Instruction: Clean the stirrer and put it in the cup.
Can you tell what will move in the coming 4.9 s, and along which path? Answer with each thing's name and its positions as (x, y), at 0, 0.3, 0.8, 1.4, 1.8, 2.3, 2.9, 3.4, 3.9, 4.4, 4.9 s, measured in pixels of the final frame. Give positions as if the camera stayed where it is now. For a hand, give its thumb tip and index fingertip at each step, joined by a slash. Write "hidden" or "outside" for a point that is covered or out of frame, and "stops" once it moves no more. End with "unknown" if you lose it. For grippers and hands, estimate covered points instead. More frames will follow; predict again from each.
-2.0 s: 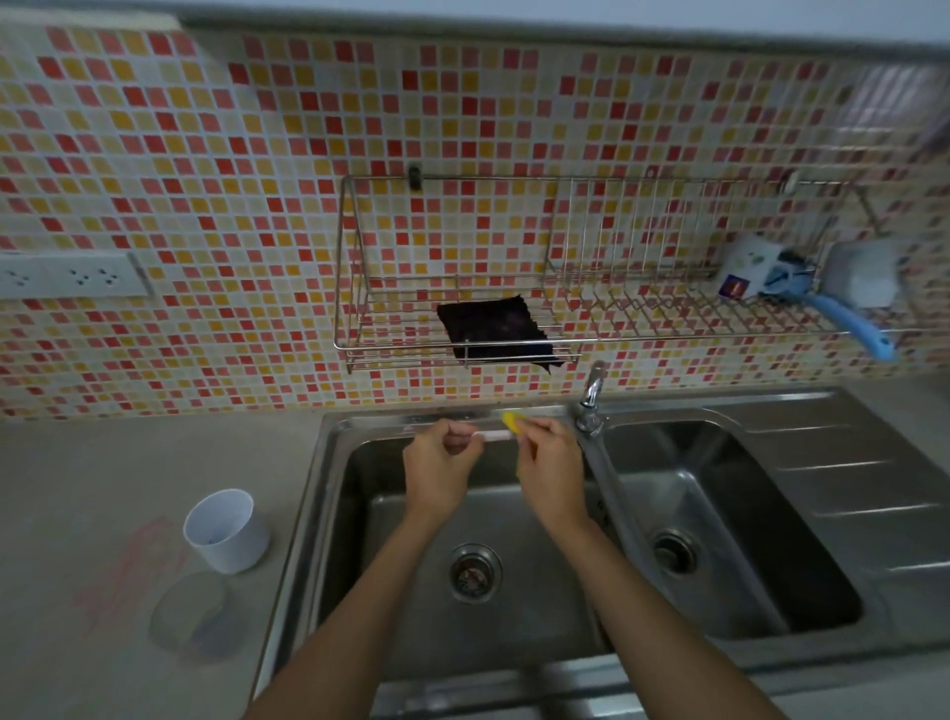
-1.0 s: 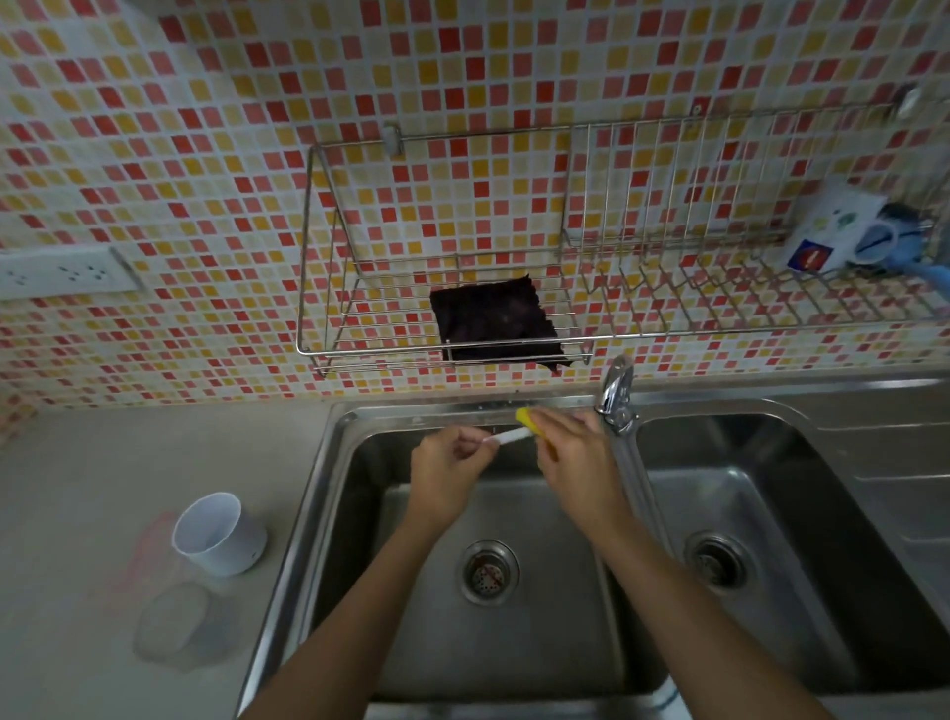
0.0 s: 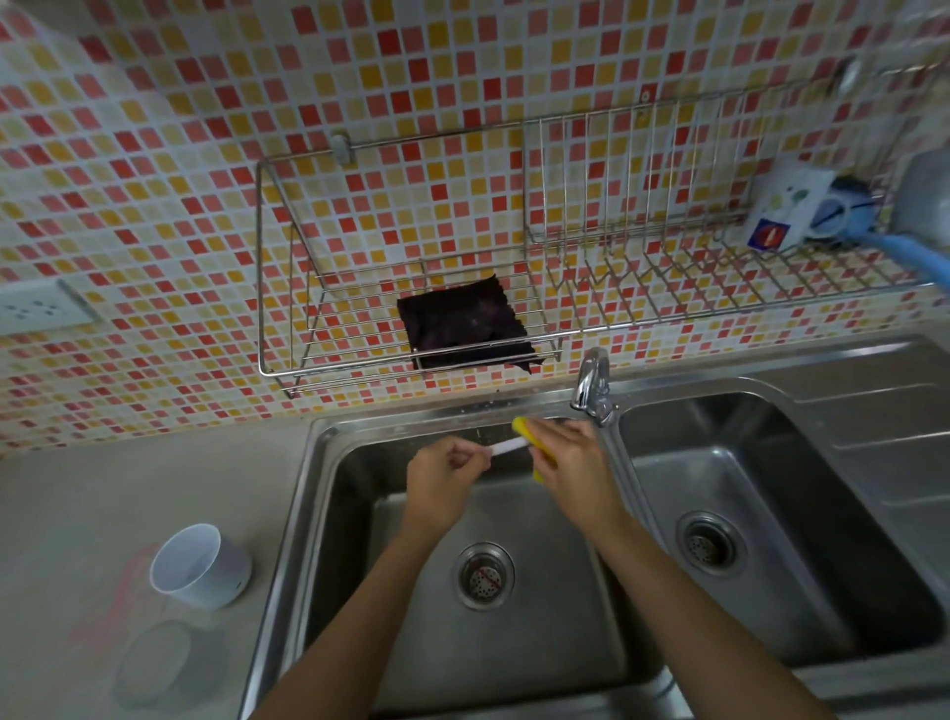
small white stirrer stick: (506, 445) (509, 453) (557, 464) (573, 447) (566, 444) (454, 498) (446, 501) (450, 534) (399, 520) (280, 497) (220, 533)
yellow and green sponge: (527, 436) (527, 440) (612, 434) (625, 476) (604, 487) (587, 484) (602, 447) (600, 487) (491, 451) (354, 321) (287, 350)
left hand: (486, 452)/(486, 455) (492, 449)/(498, 462) (547, 452)/(553, 443) (565, 430)/(574, 421) (561, 433)/(569, 421) (441, 486)/(445, 474) (431, 491)/(432, 479) (446, 516)/(444, 515) (390, 499)/(389, 498) (266, 468)/(259, 470) (158, 493)/(162, 492)
right hand: (532, 457)/(520, 423) (532, 470)/(526, 430) (608, 440)/(614, 419) (628, 460)/(616, 440) (590, 466)/(584, 452) (568, 450)/(558, 452) (589, 421)/(586, 403) (585, 486)/(577, 493) (489, 426)/(485, 424) (329, 300)/(344, 294) (281, 367)/(272, 347)

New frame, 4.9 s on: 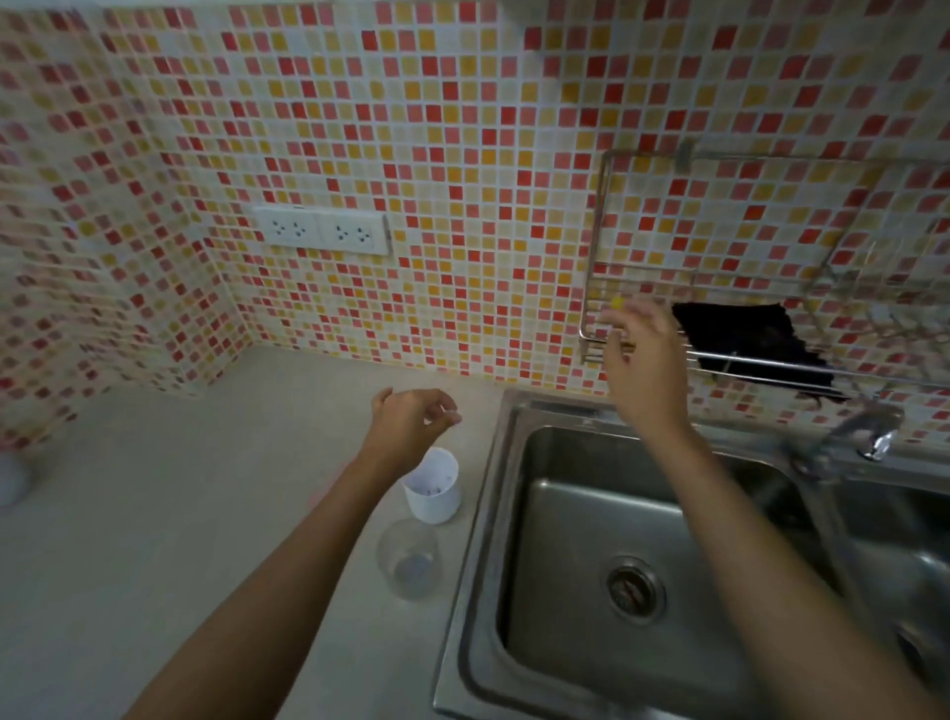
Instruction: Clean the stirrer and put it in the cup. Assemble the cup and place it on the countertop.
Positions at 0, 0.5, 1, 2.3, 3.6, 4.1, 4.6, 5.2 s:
small white stirrer stick: (496, 461) (427, 471) (425, 476) hidden hidden hidden hidden hidden
white plastic cup: (432, 485) (432, 485) (431, 484) (413, 500) (411, 514) (421, 509) stops
clear plastic cup: (410, 558) (410, 558) (410, 558) (402, 528) (399, 540) hidden hidden hidden
black cloth: (750, 344) (750, 344) (750, 344) (750, 344) (750, 344) (750, 344) (750, 344) (735, 330)
left hand: (459, 409)/(454, 410) (429, 450)/(429, 449) (426, 463)/(424, 455) (425, 554)/(411, 500) (417, 556)/(415, 489) (462, 449)/(427, 396) (673, 341)/(651, 281) (687, 320)/(664, 274)
right hand: (613, 334)/(604, 315) (471, 500)/(485, 458) (418, 508)/(439, 458) (409, 519)/(424, 451) (419, 469)/(424, 457) (535, 502)/(574, 451) (719, 341)/(761, 288) (724, 344)/(721, 323)

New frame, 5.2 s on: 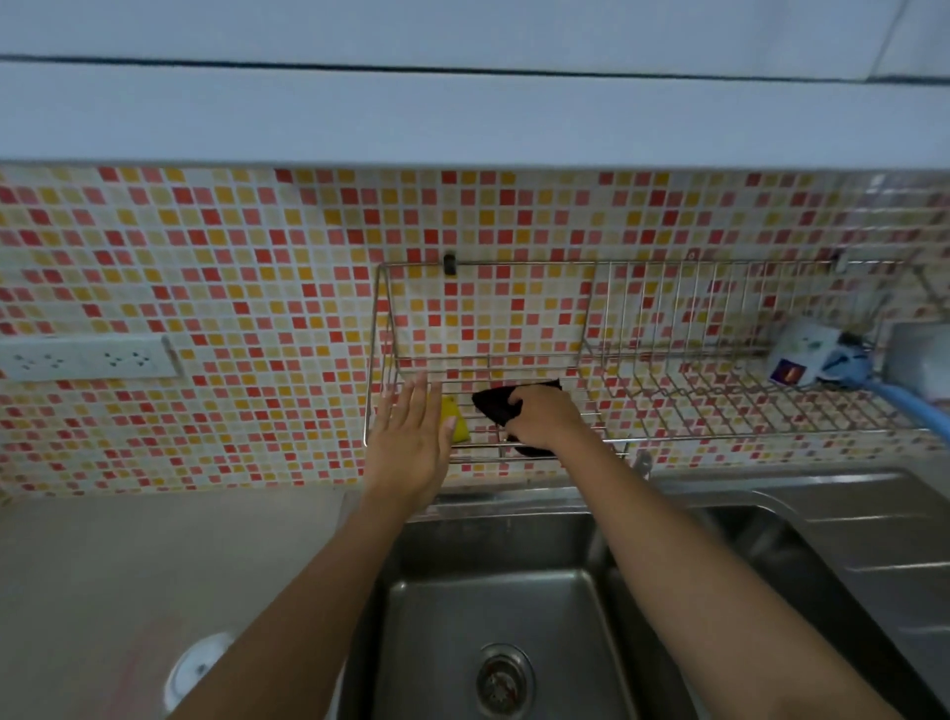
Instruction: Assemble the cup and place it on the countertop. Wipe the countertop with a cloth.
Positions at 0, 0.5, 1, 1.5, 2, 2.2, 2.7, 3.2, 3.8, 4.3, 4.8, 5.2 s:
white plastic cup: (199, 671) (199, 671) (199, 671) (201, 684) outside outside outside outside outside outside outside outside
black cloth: (517, 408) (511, 394) (344, 639) outside outside (212, 613) (223, 543) outside outside (98, 634) (250, 541) outside
left hand: (450, 418)/(432, 374) (449, 432)/(429, 389) (210, 682)/(190, 612) outside/(204, 648) outside outside outside outside outside outside outside (33, 684)/outside
right hand: (508, 424)/(507, 403) (520, 382)/(525, 370) (333, 612)/(335, 606) outside outside (177, 632)/(203, 591) (180, 558)/(201, 530) outside outside (40, 684)/(64, 640) (210, 559)/(228, 531) outside

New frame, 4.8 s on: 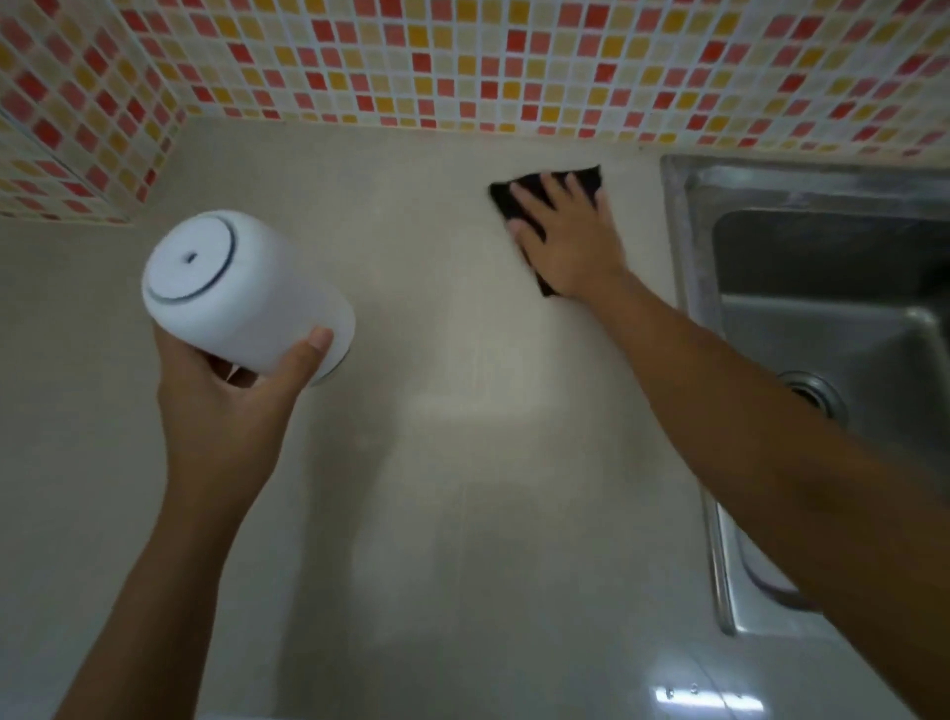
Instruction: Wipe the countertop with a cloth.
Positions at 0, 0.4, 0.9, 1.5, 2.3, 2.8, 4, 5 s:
white plastic cup: (245, 295) (367, 303) (468, 305) (480, 312) stops
black cloth: (545, 208) (549, 488) (618, 215) (627, 425) (641, 473) (910, 355) outside outside
left hand: (320, 333)/(219, 266) (429, 336)/(332, 271) (515, 349)/(434, 270) (524, 358)/(448, 275) (588, 400)/(577, 395) (878, 265)/(860, 264) outside outside
right hand: (515, 220)/(518, 188) (530, 547)/(516, 480) (582, 226)/(595, 194) (584, 451)/(598, 390) (699, 404)/(686, 392) outside outside outside

